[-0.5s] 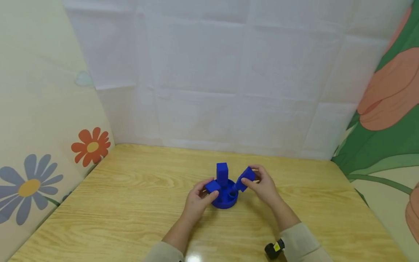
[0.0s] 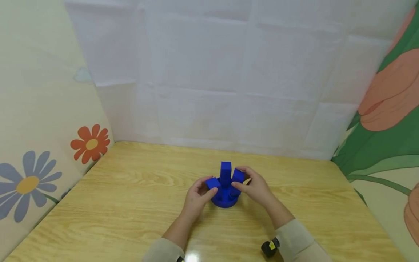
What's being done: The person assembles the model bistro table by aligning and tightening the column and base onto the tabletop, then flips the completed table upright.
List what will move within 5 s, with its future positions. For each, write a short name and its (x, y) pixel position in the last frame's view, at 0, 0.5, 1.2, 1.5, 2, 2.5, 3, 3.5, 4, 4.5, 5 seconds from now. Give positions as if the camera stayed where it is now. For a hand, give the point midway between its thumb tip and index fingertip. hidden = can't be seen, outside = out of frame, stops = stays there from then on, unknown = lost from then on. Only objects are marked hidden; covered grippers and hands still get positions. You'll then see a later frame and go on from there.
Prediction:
right hand: (220, 175) (213, 179) (216, 175) (215, 174) (223, 174) (228, 177) (226, 175) (225, 175) (229, 176) (229, 182) (224, 183)

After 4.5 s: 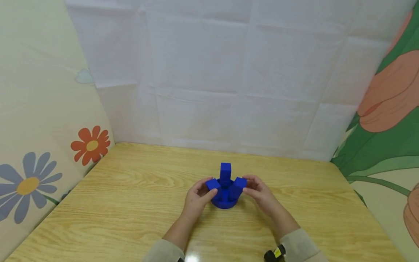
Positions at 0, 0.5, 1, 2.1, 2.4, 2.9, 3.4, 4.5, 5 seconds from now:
right hand: (229, 183) (224, 184) (228, 183) (217, 183) (219, 182) (220, 180) (217, 178) (224, 178) (224, 178)

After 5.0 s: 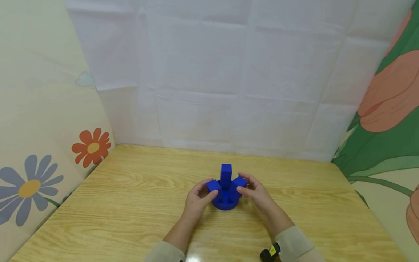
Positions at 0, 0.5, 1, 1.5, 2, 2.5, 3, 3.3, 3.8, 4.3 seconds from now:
blue round tabletop with legs: (225, 196) (225, 196) (225, 195) (225, 195) (225, 196) (225, 196) (225, 196) (227, 196) (222, 188) (221, 186)
blue square table leg with threaded tip: (238, 188) (237, 190) (239, 190) (239, 190) (239, 191) (239, 191) (238, 192) (240, 192) (245, 188) (236, 197)
right hand: (225, 179) (230, 181) (228, 185) (227, 185) (225, 184) (223, 185) (221, 191) (223, 192) (229, 186) (232, 179)

